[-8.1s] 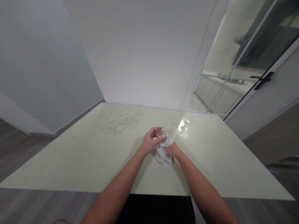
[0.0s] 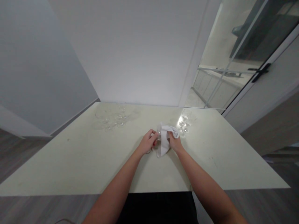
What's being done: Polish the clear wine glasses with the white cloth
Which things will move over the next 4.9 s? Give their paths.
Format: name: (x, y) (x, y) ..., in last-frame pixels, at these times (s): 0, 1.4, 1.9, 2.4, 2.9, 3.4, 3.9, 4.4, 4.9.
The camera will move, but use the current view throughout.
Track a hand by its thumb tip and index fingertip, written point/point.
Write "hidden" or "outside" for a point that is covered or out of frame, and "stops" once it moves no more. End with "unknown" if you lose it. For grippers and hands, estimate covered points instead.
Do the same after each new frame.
left hand: (158, 134)/(157, 137) (160, 137)/(158, 134) (159, 139)/(159, 135) (162, 140)/(162, 137) (160, 133)/(161, 137) (161, 141)/(162, 138) stops

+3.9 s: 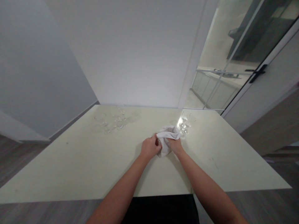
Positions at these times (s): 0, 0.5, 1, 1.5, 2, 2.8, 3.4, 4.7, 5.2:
clear wine glass: (160, 141) (160, 141) (160, 141) (158, 144) (156, 146) (160, 140) (157, 139) (158, 139) (160, 144)
left hand: (161, 144)/(160, 140) (161, 144)/(160, 139) (161, 145)/(161, 140) (162, 142)/(162, 147) (161, 142)/(162, 148) (164, 144)/(160, 134) (160, 143)/(156, 133) (163, 142)/(159, 132) (166, 151)/(164, 137)
right hand: (165, 136)/(166, 132) (165, 136)/(166, 133) (165, 137)/(165, 134) (166, 138)/(167, 135) (165, 139)/(166, 136) (165, 135)/(164, 133) (165, 134)/(162, 131) (166, 135)/(164, 131) (163, 142)/(164, 138)

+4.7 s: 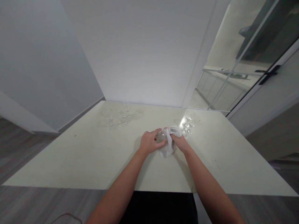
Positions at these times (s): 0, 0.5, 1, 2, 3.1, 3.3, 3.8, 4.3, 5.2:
white cloth: (170, 141) (171, 141) (169, 142) (169, 149) (166, 145) (166, 145) (164, 144) (162, 150) (164, 149)
clear wine glass: (161, 137) (163, 142) (162, 142) (162, 139) (154, 133) (155, 134) (157, 133) stops
left hand: (166, 140)/(162, 130) (169, 149)/(167, 135) (168, 151)/(166, 136) (167, 148)/(163, 135) (148, 125)/(158, 126) (148, 125)/(158, 127) (151, 128)/(162, 127) (161, 131)/(156, 126) (159, 130)/(157, 128)
right hand: (169, 133)/(167, 129) (166, 141)/(167, 137) (165, 145)/(163, 139) (163, 143)/(160, 140) (169, 132)/(167, 134) (170, 131)/(170, 131) (164, 138)/(163, 129) (161, 139)/(161, 140) (164, 134)/(162, 133)

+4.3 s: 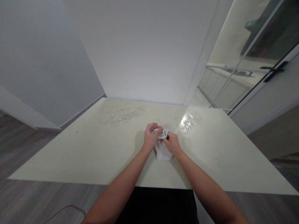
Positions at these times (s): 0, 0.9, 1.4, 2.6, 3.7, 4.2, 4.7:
clear wine glass: (159, 132) (158, 132) (158, 132) (160, 132) (154, 127) (152, 127) (158, 129)
left hand: (162, 129)/(157, 123) (160, 127)/(158, 125) (160, 126)/(159, 125) (161, 133)/(160, 124) (159, 130)/(153, 121) (158, 129)/(150, 120) (165, 135)/(157, 122)
right hand: (162, 137)/(162, 138) (165, 132)/(163, 131) (160, 137)/(159, 138) (162, 140)/(161, 143) (169, 128)/(163, 132) (164, 134)/(160, 132) (164, 134)/(163, 133)

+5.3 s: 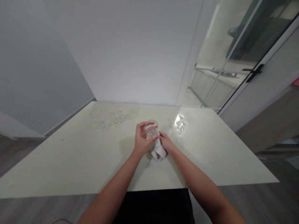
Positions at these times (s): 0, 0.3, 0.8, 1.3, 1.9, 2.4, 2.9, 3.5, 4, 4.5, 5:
white cloth: (158, 152) (153, 151) (145, 149) (143, 149) (143, 150) (144, 151) (153, 152) (154, 153) (154, 148) (158, 137) (163, 130)
clear wine glass: (152, 130) (180, 127) (189, 130) (185, 133) stops
clear wine glass: (115, 118) (115, 118) (115, 118) (115, 118) (115, 118) (115, 118) (115, 118) (114, 119) (123, 121) (142, 135) (149, 144)
left hand: (159, 138)/(148, 125) (184, 139)/(177, 122) (192, 138)/(187, 126) (187, 142)/(181, 134) (188, 151)/(185, 138) (189, 152)/(184, 138) (131, 119)/(123, 112) (117, 117)/(112, 113) (128, 117)/(126, 118) (138, 120)/(143, 123) (156, 131)/(161, 131)

